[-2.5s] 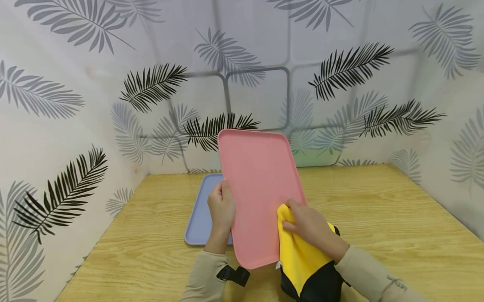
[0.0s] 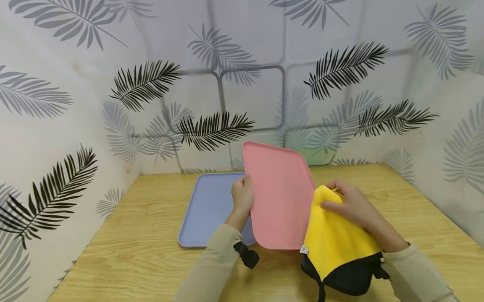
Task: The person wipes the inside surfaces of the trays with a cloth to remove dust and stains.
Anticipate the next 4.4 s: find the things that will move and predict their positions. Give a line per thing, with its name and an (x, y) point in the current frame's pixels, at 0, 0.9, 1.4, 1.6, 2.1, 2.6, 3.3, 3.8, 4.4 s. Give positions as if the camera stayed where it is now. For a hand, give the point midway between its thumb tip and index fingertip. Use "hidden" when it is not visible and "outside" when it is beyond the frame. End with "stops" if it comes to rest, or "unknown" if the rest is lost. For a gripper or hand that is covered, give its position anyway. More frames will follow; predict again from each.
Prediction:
pink tray: (281, 196) (289, 197) (291, 200) (290, 200) (290, 200) (290, 202) (290, 205) (291, 205) (294, 208)
yellow and black cloth: (338, 243) (339, 248) (341, 250) (341, 251) (342, 252) (341, 252) stops
left hand: (251, 179) (260, 179) (263, 180) (263, 181) (264, 182) (263, 187) (263, 191) (265, 191) (267, 189)
right hand: (316, 192) (316, 198) (317, 200) (317, 201) (317, 202) (317, 203) (317, 204) stops

